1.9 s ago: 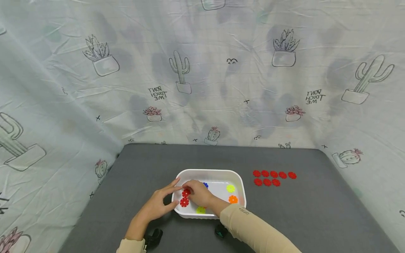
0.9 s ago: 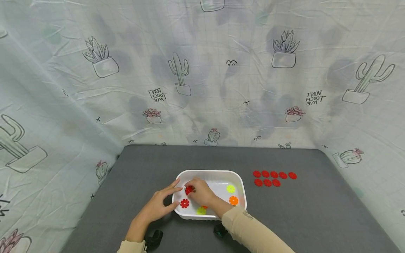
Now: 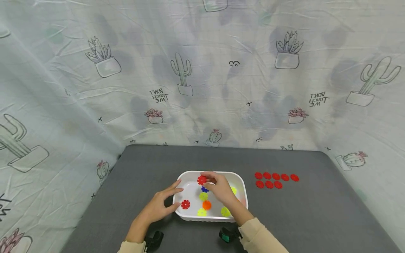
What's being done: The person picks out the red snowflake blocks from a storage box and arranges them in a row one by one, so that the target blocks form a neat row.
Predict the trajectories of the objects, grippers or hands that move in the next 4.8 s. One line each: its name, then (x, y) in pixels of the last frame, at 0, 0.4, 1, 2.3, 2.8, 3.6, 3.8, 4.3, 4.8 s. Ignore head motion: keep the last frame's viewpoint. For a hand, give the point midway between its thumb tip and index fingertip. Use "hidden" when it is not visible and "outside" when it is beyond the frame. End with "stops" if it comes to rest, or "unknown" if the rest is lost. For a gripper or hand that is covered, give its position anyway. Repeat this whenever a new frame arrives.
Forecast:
red snowflake block: (202, 181) (222, 176) (268, 175) (288, 185) stops
right hand: (200, 180) (222, 177) (269, 176) (290, 186) (291, 186) (281, 178) (274, 177) (244, 177) (207, 179)

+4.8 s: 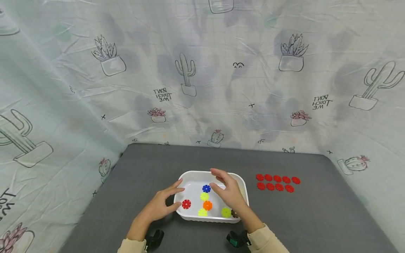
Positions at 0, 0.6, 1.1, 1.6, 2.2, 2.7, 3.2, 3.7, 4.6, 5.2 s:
red snowflake block: (186, 204) (186, 204) (186, 204) (186, 204) (186, 203) (186, 200) (189, 197) (204, 188) (260, 174) (296, 181)
right hand: (208, 178) (186, 189) (184, 199) (183, 205) (183, 206) (183, 203) (186, 200) (201, 189) (261, 174) (296, 181)

